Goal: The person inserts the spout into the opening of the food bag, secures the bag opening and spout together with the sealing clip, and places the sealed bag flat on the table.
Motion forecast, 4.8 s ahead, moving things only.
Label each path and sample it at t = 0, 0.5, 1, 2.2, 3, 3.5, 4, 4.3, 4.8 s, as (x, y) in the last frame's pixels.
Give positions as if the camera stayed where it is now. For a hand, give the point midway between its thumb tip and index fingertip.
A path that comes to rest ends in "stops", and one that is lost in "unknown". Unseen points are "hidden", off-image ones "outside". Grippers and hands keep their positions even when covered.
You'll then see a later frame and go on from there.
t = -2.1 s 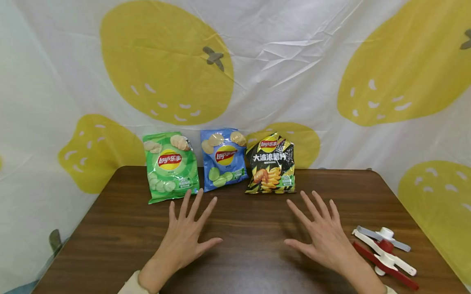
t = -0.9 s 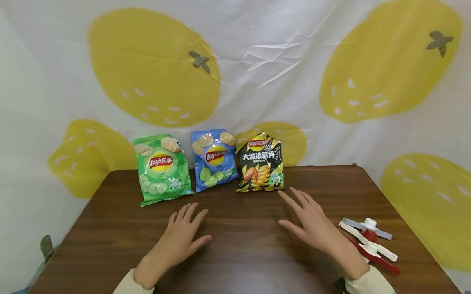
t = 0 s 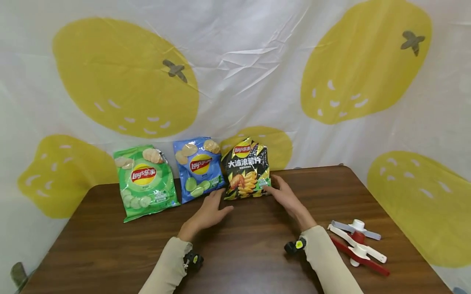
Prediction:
black and yellow chip bag: (247, 171) (246, 176) (245, 178) (243, 181) (243, 205) (239, 225) (239, 229) (236, 225) (236, 225)
left hand: (230, 194) (234, 193) (233, 196) (234, 197) (230, 222) (226, 243) (224, 245) (221, 242) (226, 255)
right hand: (268, 178) (267, 186) (267, 187) (266, 192) (265, 216) (262, 232) (270, 233) (297, 234) (341, 231)

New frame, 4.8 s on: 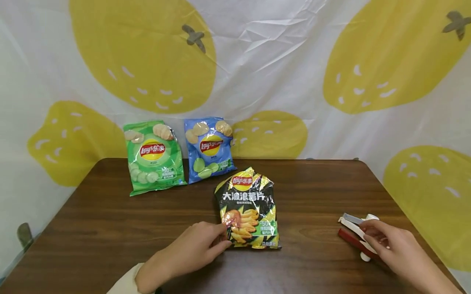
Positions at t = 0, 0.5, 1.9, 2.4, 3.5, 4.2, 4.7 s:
red sealing clip: (363, 246) (365, 245) (327, 246) (281, 216) (262, 209) (261, 207) (258, 205)
white plastic spout: (366, 256) (367, 254) (335, 246) (291, 213) (275, 210) (273, 209) (271, 207)
left hand: (231, 239) (273, 269) (302, 231) (276, 213) (259, 209) (258, 208) (257, 204)
right hand: (355, 227) (366, 244) (325, 242) (283, 214) (268, 209) (267, 208) (266, 204)

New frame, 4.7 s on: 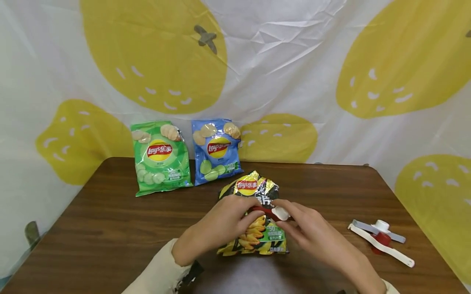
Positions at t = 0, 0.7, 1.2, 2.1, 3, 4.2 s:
red sealing clip: (268, 212) (268, 215) (268, 214) (264, 217) (264, 222) (264, 251)
white plastic spout: (280, 213) (280, 215) (279, 215) (278, 217) (279, 218) (273, 243)
left hand: (265, 210) (262, 212) (262, 212) (260, 215) (261, 220) (254, 244)
right hand: (274, 210) (273, 213) (274, 211) (272, 214) (274, 213) (269, 241)

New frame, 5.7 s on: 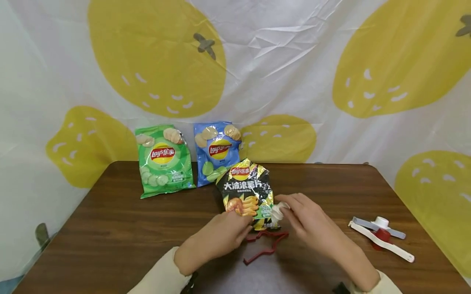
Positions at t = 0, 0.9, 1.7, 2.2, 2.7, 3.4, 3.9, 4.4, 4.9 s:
white plastic spout: (277, 212) (263, 181) (263, 194) (263, 193) (262, 191) (264, 193) (268, 192) (269, 166) (266, 176)
left hand: (250, 223) (238, 167) (234, 168) (236, 172) (241, 167) (242, 169) (249, 177) (254, 179) (257, 180)
right hand: (278, 201) (266, 174) (263, 185) (262, 184) (263, 183) (262, 187) (267, 184) (274, 163) (265, 175)

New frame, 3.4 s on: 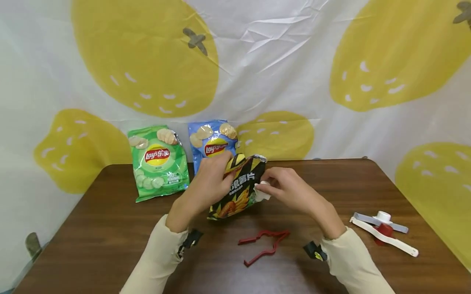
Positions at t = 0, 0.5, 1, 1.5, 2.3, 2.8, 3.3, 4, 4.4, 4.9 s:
black and yellow chip bag: (237, 189) (237, 198) (239, 198) (238, 200) (239, 202) (238, 204) (239, 202) (242, 200) (243, 205) (248, 206)
white plastic spout: (262, 192) (266, 191) (266, 163) (264, 175) (262, 173) (264, 176) (265, 176) (263, 178) (263, 175) (260, 175)
left hand: (238, 168) (246, 176) (252, 178) (255, 179) (255, 176) (255, 177) (252, 174) (250, 163) (258, 174) (258, 176)
right hand: (260, 186) (264, 182) (271, 160) (263, 174) (260, 171) (259, 178) (259, 179) (257, 180) (259, 175) (258, 175)

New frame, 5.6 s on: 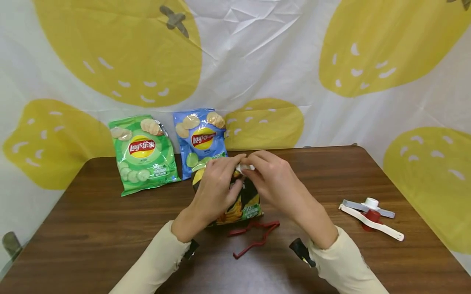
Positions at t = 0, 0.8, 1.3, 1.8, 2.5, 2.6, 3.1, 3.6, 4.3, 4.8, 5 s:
black and yellow chip bag: (234, 198) (225, 196) (225, 197) (227, 197) (226, 198) (226, 198) (226, 196) (226, 197) (222, 194) (229, 196) (229, 198)
white plastic spout: (246, 168) (240, 166) (242, 166) (241, 167) (242, 166) (242, 167) (244, 166) (245, 168) (240, 176) (241, 170) (237, 171)
left hand: (246, 166) (242, 161) (244, 163) (245, 165) (244, 163) (243, 163) (242, 163) (241, 163) (236, 157) (237, 165) (238, 170)
right hand: (245, 167) (243, 164) (244, 162) (245, 163) (240, 164) (240, 165) (244, 165) (243, 167) (238, 175) (239, 170) (236, 170)

